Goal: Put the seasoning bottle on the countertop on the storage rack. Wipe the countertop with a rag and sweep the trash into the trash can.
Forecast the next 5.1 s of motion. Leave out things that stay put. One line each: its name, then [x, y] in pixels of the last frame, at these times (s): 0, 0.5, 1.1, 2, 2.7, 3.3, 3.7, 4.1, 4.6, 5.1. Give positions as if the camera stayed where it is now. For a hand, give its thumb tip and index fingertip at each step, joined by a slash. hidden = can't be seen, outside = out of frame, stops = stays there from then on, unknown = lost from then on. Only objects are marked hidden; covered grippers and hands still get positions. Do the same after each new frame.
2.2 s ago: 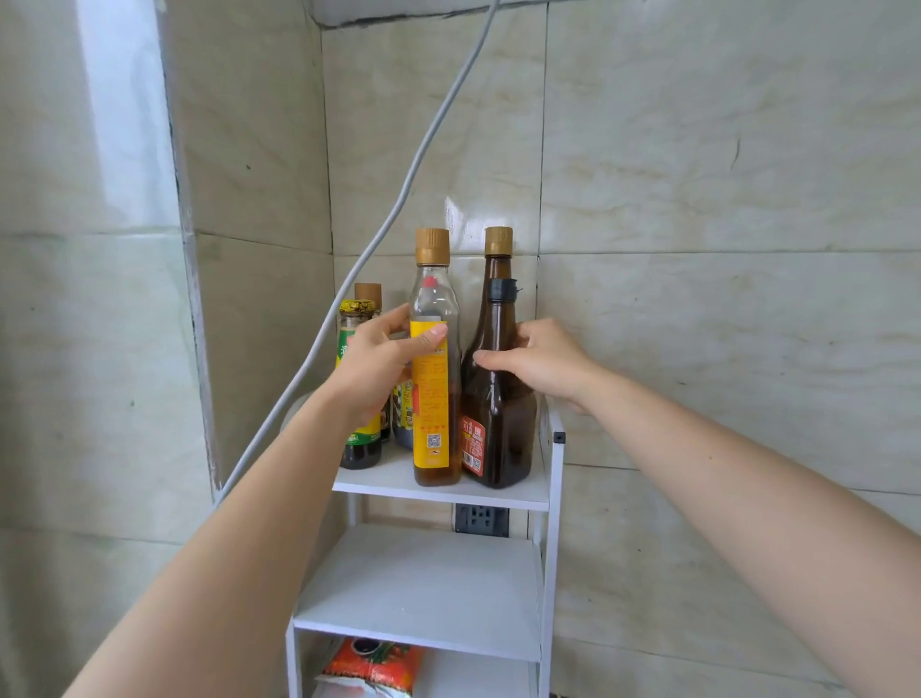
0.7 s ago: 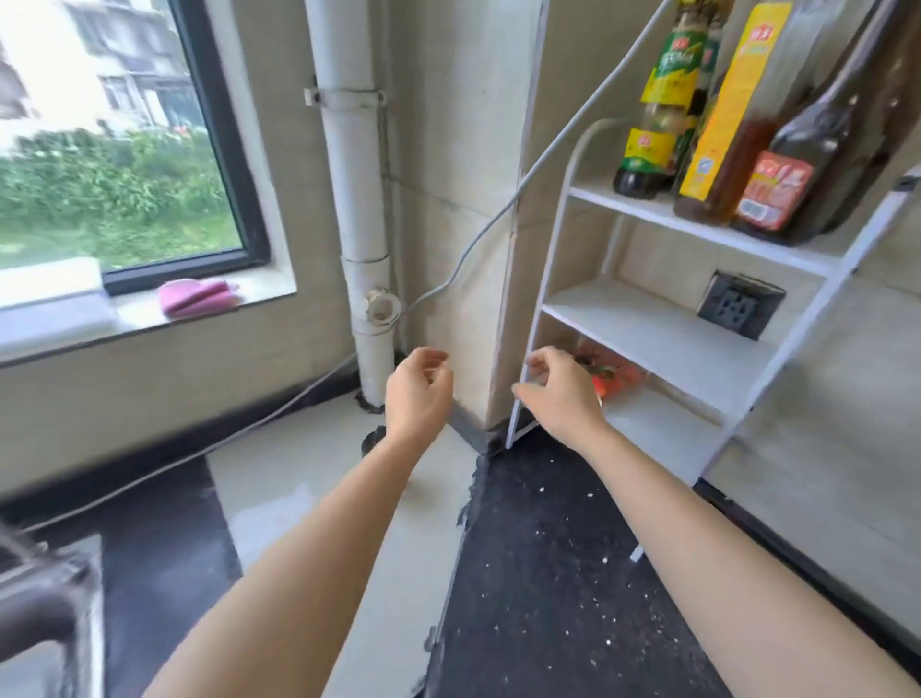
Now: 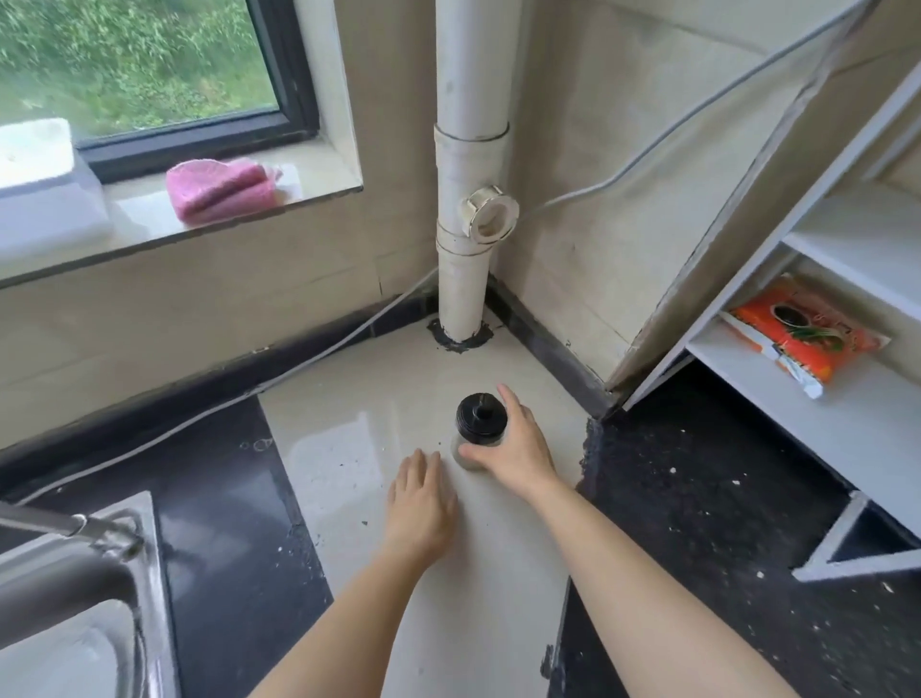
small glass seasoning jar with black lid: [479, 429] [552, 437] outside outside outside stops
pink rag: [220, 190] [220, 190] [220, 190] [220, 190] [220, 190] [220, 190] [213, 188] [263, 221] [594, 559] outside
left hand: [448, 486]/[428, 447] [472, 479]/[446, 449] [812, 280]/[779, 265] [843, 234]/[807, 220] [649, 252]/[644, 240] [193, 252]/[185, 202] [202, 239]/[190, 189] [233, 241]/[233, 231] [550, 535]/[564, 543] outside
right hand: [458, 451]/[495, 391] [524, 459]/[542, 407] outside outside [796, 210]/[834, 164] [311, 257]/[324, 204] [257, 228]/[237, 173] [304, 232]/[296, 220] [632, 536]/[616, 527] unknown

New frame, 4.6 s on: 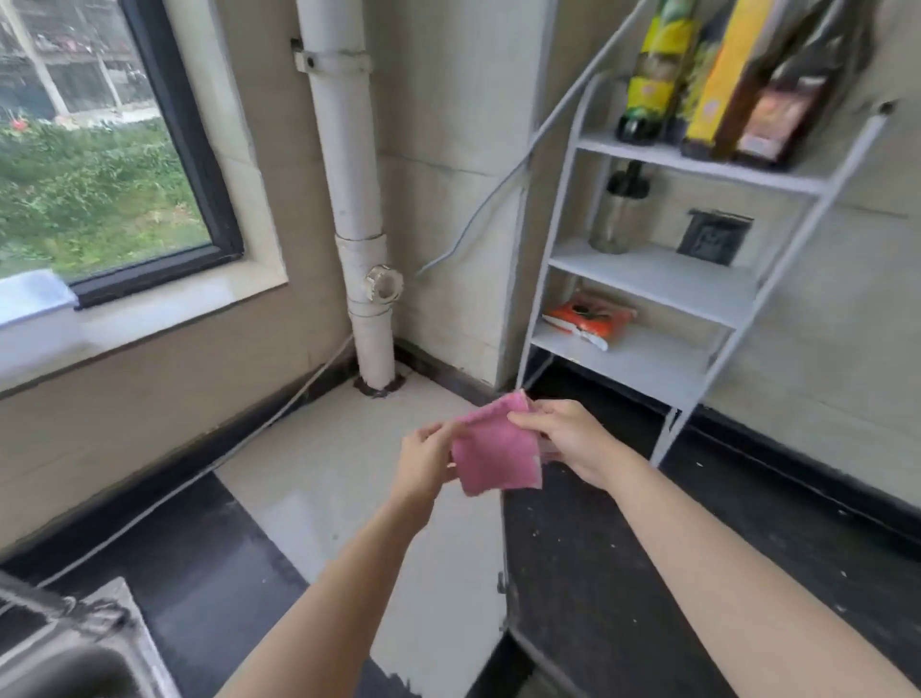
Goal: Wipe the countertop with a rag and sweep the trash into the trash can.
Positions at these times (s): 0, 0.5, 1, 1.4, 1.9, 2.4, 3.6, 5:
pink rag: [497, 446] outside outside outside outside outside outside outside
left hand: [467, 435]/[477, 440] outside outside outside outside outside outside outside
right hand: [509, 421]/[504, 427] outside outside outside outside outside outside outside

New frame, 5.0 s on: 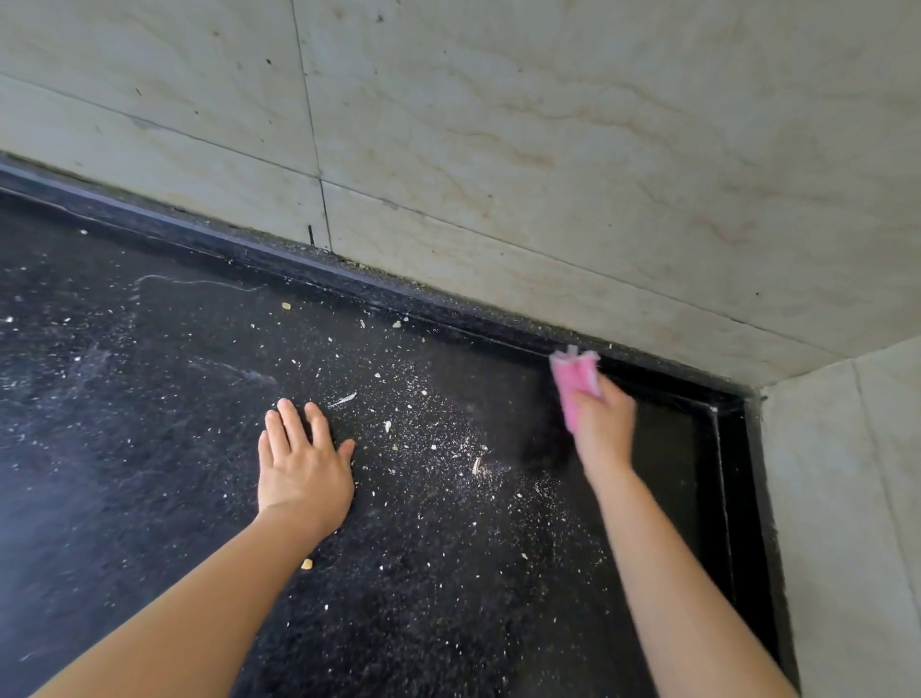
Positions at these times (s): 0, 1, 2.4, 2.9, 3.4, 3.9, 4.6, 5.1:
pink rag: [574, 383] [640, 475] [670, 544] [604, 559] [724, 673] [716, 679] outside outside
left hand: [344, 436]/[301, 402] [268, 518]/[237, 467] [268, 518]/[238, 468] [267, 517]/[237, 467] [269, 518]/[240, 467] [267, 518]/[239, 467] [273, 632]/[251, 565] [273, 634]/[250, 568]
right hand: [565, 370]/[555, 373] [646, 524]/[636, 470] [669, 598]/[674, 533] [598, 530]/[575, 548] [720, 688]/[700, 683] outside/[738, 669] outside outside

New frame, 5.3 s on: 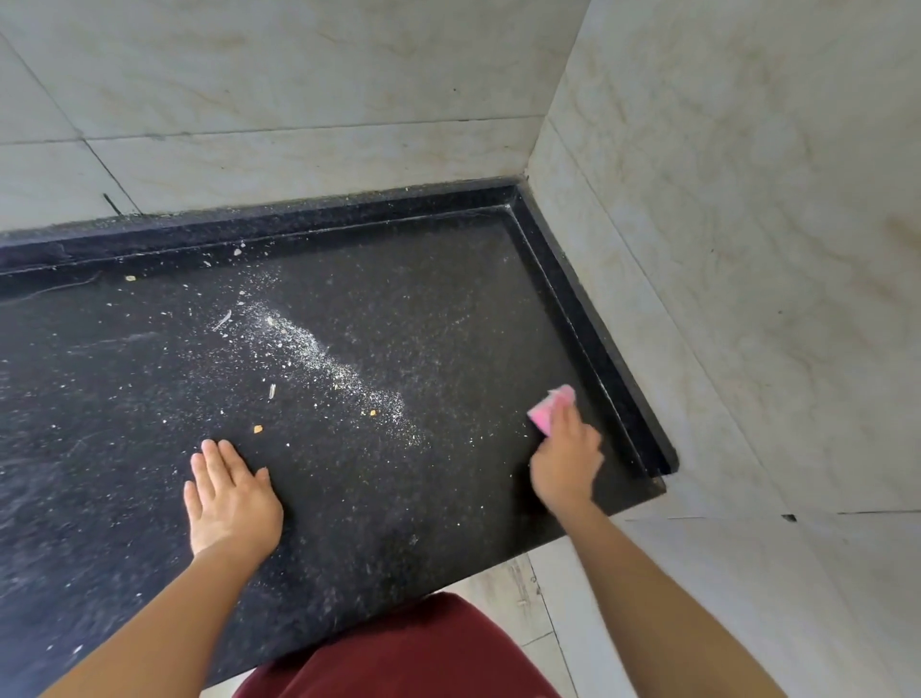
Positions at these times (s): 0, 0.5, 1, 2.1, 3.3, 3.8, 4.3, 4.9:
pink rag: [550, 410] [561, 403] [500, 480] [402, 430] [318, 371] [377, 309] [167, 358] [175, 319]
left hand: [252, 470]/[209, 446] [253, 471]/[213, 446] [233, 480]/[210, 442] [167, 490]/[159, 438] [164, 488]/[146, 438] [70, 419]/[31, 385] [64, 405]/[20, 378] [62, 403]/[11, 375]
right hand: [553, 449]/[560, 391] [573, 423]/[546, 406] [509, 519]/[520, 468] [392, 407]/[399, 454] [330, 410]/[327, 352] [372, 312]/[375, 299] [144, 354]/[140, 369] [184, 348]/[166, 304]

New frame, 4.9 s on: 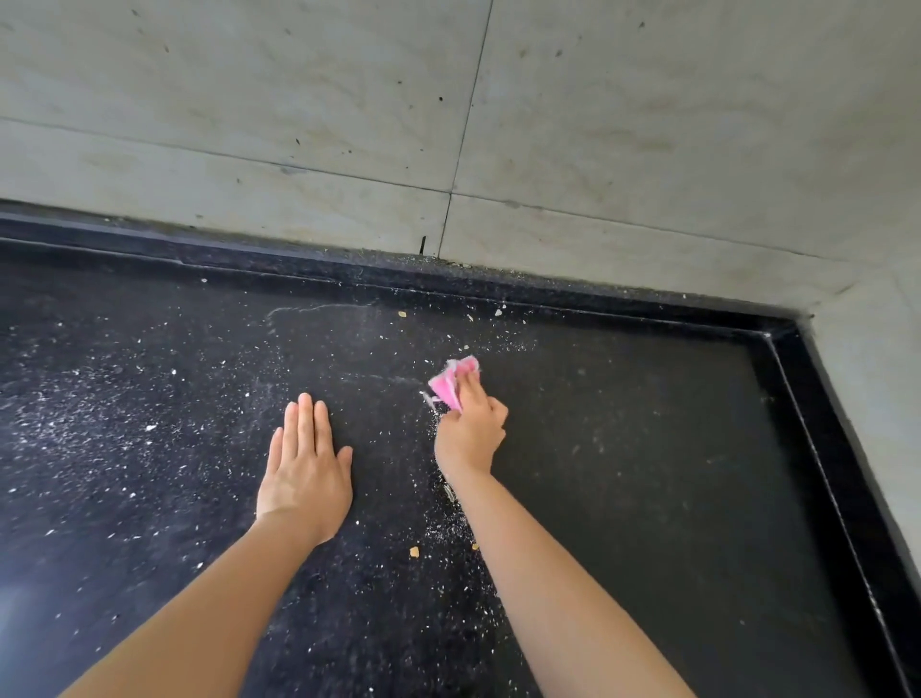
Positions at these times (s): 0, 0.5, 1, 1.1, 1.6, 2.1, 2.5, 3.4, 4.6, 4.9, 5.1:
pink rag: [452, 381] [617, 329] [512, 312] [542, 310] [362, 314] [473, 333] [459, 358] [534, 434] [355, 601] [628, 616] [636, 670]
left hand: [341, 441]/[308, 399] [339, 441]/[306, 399] [340, 440]/[305, 396] [339, 441]/[304, 397] [339, 439]/[304, 396] [338, 439]/[302, 397] [268, 484]/[232, 437] [137, 606]/[82, 565] [136, 613]/[81, 571] stops
right hand: [452, 414]/[448, 363] [615, 314]/[601, 335] [512, 313]/[512, 313] [537, 305]/[531, 317] [340, 306]/[344, 325] [492, 364]/[479, 313] [445, 337]/[438, 365] [532, 445]/[529, 423] [348, 611]/[324, 597] [622, 630]/[618, 591] outside/[649, 653]

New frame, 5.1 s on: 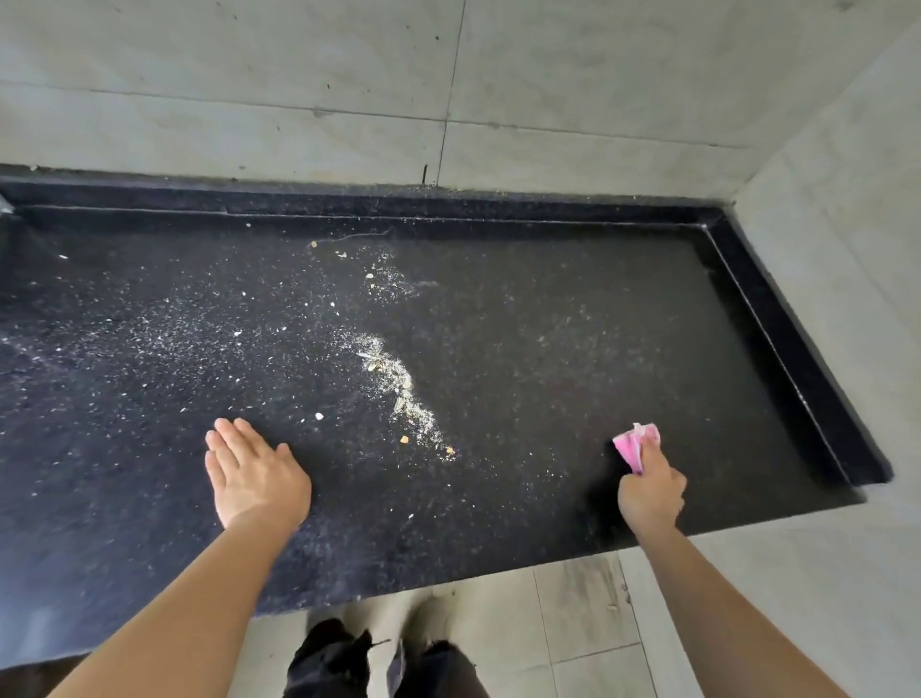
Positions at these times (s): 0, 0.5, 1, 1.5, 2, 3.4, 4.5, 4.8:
pink rag: [635, 445] [466, 449] [423, 502] [473, 418] [295, 442] [341, 328] [375, 271] [298, 271]
left hand: [273, 446]/[226, 425] [263, 454]/[231, 424] [176, 472]/[146, 433] [173, 469]/[140, 429] [175, 468]/[141, 428] [167, 465]/[126, 426] [158, 361]/[120, 332] [157, 357]/[117, 330]
right hand: [640, 486]/[642, 434] [454, 437]/[442, 446] [426, 556]/[440, 481] [469, 415]/[457, 407] [295, 462]/[284, 433] [355, 355]/[352, 312] [391, 296]/[382, 250] [278, 263]/[281, 278]

